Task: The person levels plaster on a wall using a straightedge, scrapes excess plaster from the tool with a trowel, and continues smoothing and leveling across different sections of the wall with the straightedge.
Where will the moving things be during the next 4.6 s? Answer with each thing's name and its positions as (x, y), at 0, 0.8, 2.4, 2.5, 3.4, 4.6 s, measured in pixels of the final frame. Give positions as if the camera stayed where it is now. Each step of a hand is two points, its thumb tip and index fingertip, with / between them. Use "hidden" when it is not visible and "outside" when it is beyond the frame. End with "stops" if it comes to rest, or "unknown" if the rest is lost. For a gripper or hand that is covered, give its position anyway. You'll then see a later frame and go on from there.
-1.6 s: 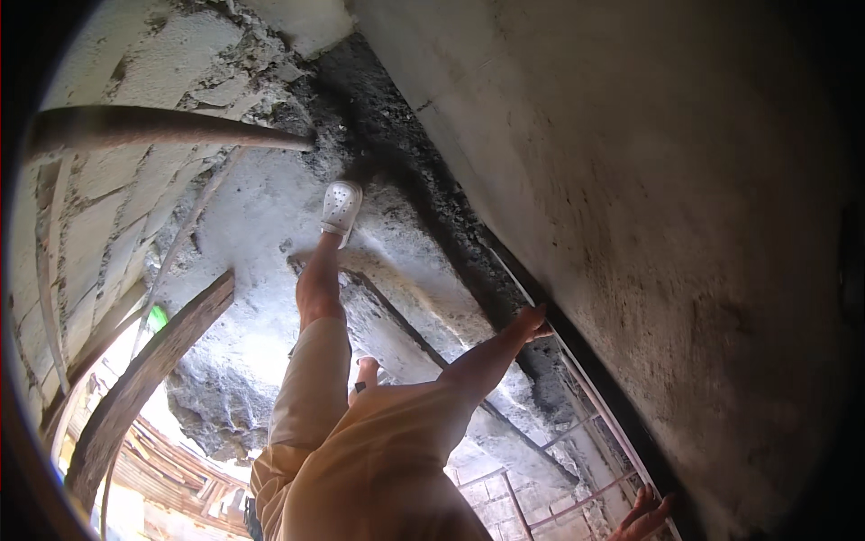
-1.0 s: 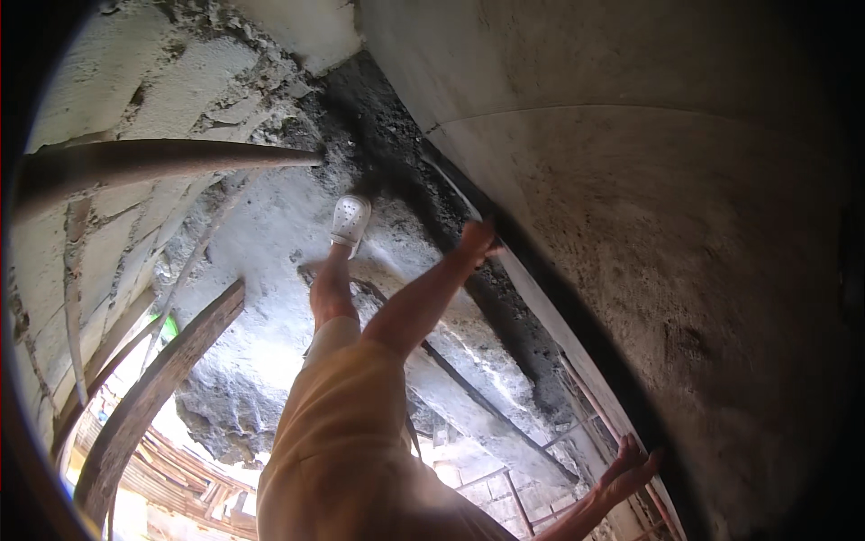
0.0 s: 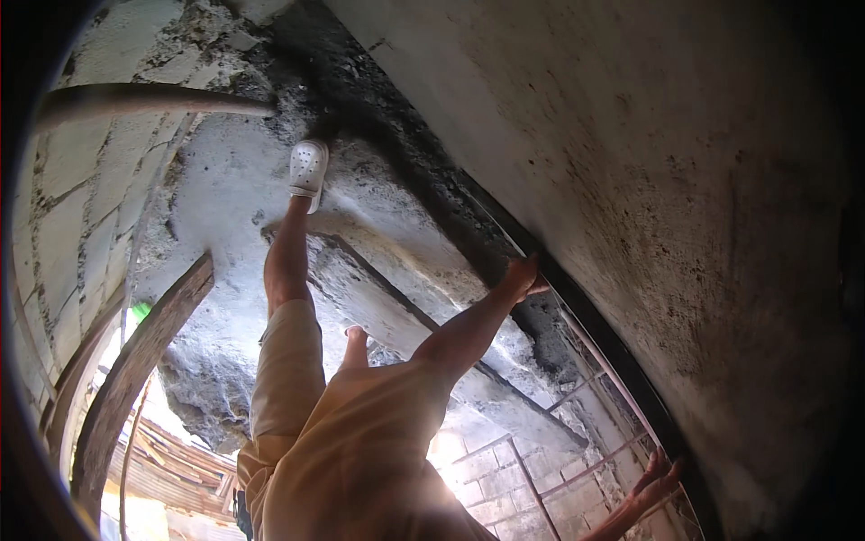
long dark metal straightedge: (597, 341) (585, 318) (587, 312) (586, 305) (562, 248) (496, 127)
left hand: (541, 248)/(549, 257) (512, 215)/(513, 223) (498, 201)/(504, 211) (491, 193)/(498, 204) (437, 119)/(444, 140) (388, 44)/(394, 64)
right hand: (684, 464)/(678, 450) (689, 436)/(684, 423) (704, 458)/(700, 439) (703, 448)/(698, 429) (696, 432)/(689, 405) (776, 383)/(743, 348)

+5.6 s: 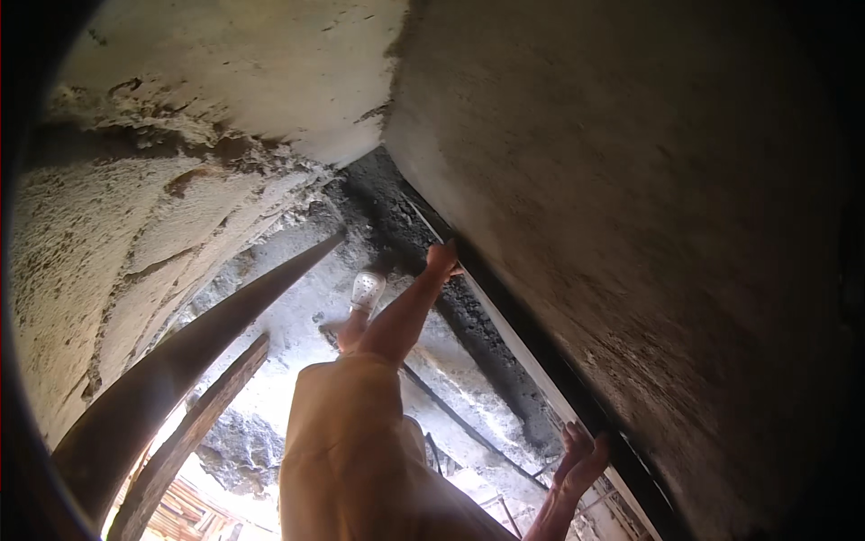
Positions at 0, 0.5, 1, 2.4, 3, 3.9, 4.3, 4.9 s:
long dark metal straightedge: (520, 331) (535, 329) (572, 385) (581, 406) (530, 340) (628, 412) (548, 388) (525, 338)
left hand: (458, 237)/(462, 250) (461, 222)/(466, 236) (499, 283)/(501, 292) (516, 308)/(520, 311) (461, 237)/(465, 248) (591, 359)/(583, 354) (484, 292)/(493, 301) (466, 248)/(469, 258)
right hand: (608, 436)/(594, 425) (629, 459)/(615, 442) (650, 514)/(643, 500) (646, 522)/(643, 510) (618, 460)/(610, 443) outside/(671, 537) (623, 489)/(619, 477) (599, 437)/(593, 424)

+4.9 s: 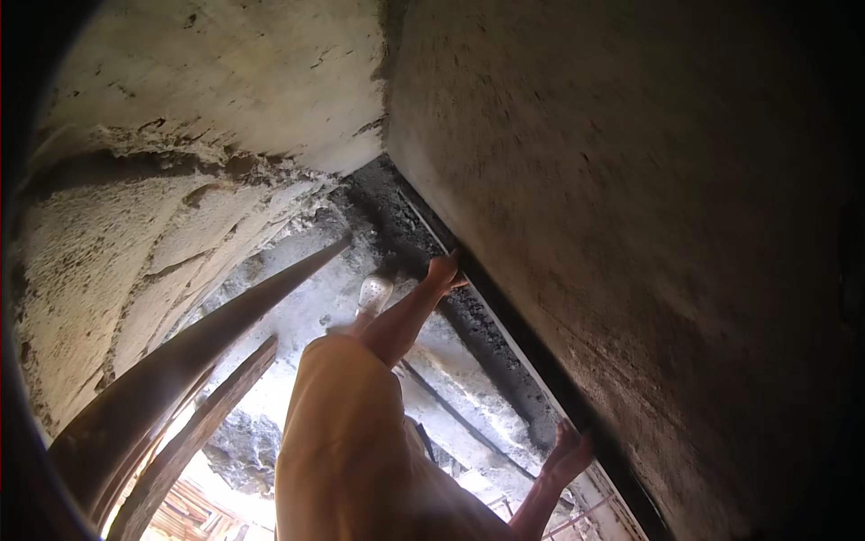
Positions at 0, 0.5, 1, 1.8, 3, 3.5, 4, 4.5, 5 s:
long dark metal straightedge: (516, 335) (561, 370) (616, 424) (558, 466) (559, 390) (532, 359) (559, 396) (604, 425) (542, 373)
left hand: (457, 248)/(461, 258) (479, 258)/(486, 270) (550, 325)/(546, 321) (489, 370)/(495, 359) (487, 291)/(492, 298) (472, 268)/(478, 275) (503, 302)/(506, 316) (563, 370)/(559, 363) (475, 283)/(483, 290)
right hand: (591, 432)/(585, 419) (650, 498)/(644, 481) outside/(697, 530) outside/(613, 535) (620, 478)/(616, 470) (599, 447)/(592, 437) (638, 502)/(634, 489) outside/(673, 535) (612, 467)/(609, 455)

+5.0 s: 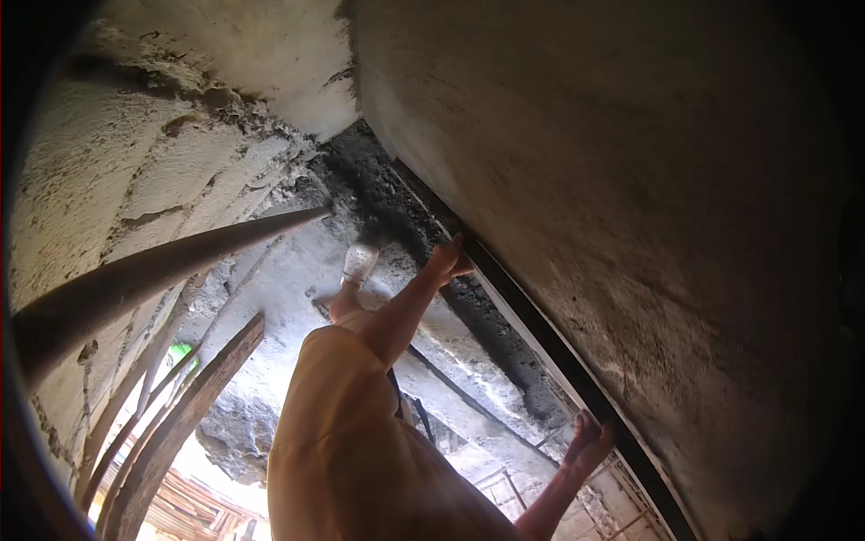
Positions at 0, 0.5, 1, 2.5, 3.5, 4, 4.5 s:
long dark metal straightedge: (534, 325) (523, 304) (562, 326) (561, 318) (608, 350) (634, 375) (581, 345)
left hand: (463, 238)/(472, 246) (457, 212)/(461, 225) (486, 225)/(490, 246) (482, 225)/(489, 240) (528, 244)/(531, 258) (562, 297)/(561, 300) (490, 232)/(496, 240)
right hand: (613, 423)/(609, 412) (613, 412)/(603, 397) (659, 465)/(654, 451) (661, 472)/(654, 457) (686, 498)/(686, 485) (683, 526)/(692, 509) (660, 464)/(659, 451)

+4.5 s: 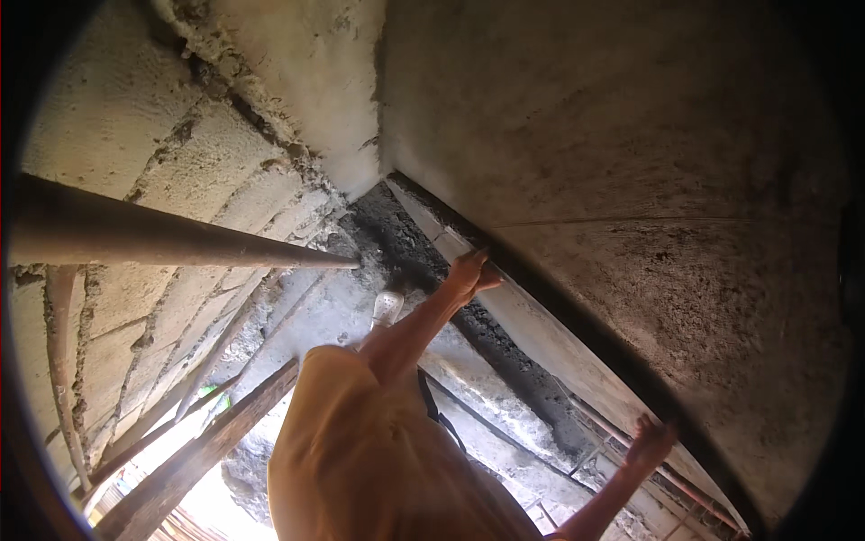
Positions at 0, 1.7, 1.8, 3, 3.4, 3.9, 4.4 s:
long dark metal straightedge: (574, 325) (688, 437) (687, 420) (379, 83) (381, 74) (384, 44) (415, 57)
left hand: (487, 247)/(494, 255) (574, 440)/(585, 426) (573, 433)/(579, 420) (393, 110)/(387, 86) (400, 99)/(386, 86) (411, 95)/(392, 81) (427, 92)/(402, 77)
right hand: (676, 423)/(674, 414) (599, 457)/(605, 458) (593, 449)/(603, 450) (448, 412)/(451, 413) (450, 416)/(451, 417) (453, 422)/(450, 424) (465, 407)/(467, 408)

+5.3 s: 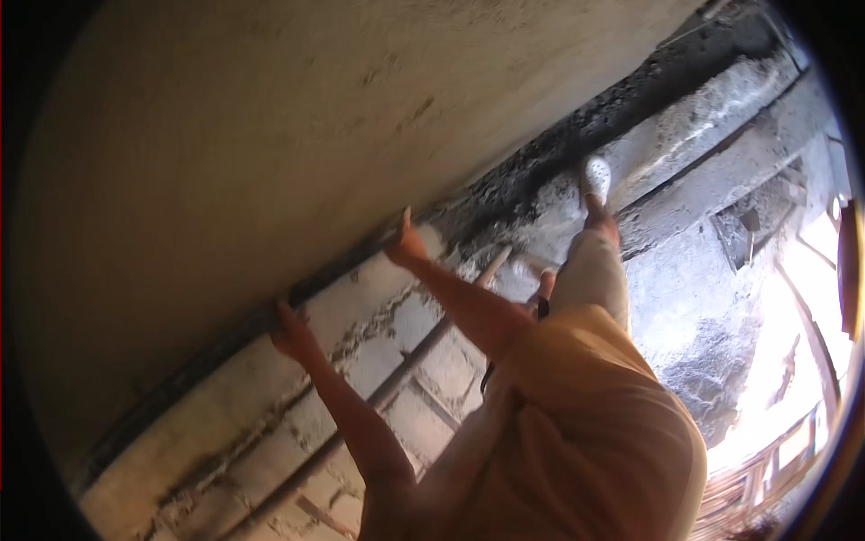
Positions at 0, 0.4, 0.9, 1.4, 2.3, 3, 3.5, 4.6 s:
long dark metal straightedge: (314, 287) (309, 302) (317, 288) (306, 296) (292, 317) (294, 323) (285, 311) (293, 307)
left hand: (281, 309)/(280, 308) (277, 316)/(280, 320) (244, 341)/(241, 340) (214, 367)/(206, 364) (175, 423)/(158, 421) (167, 433)/(161, 421) (164, 416)/(160, 410) (198, 392)/(181, 387)
right hand: (387, 246)/(414, 213) (400, 254)/(415, 242) (397, 244)/(395, 240) (388, 235)/(385, 236) (370, 255)/(360, 263) (391, 250)/(378, 262) (376, 246)/(367, 259) (391, 230)/(383, 242)

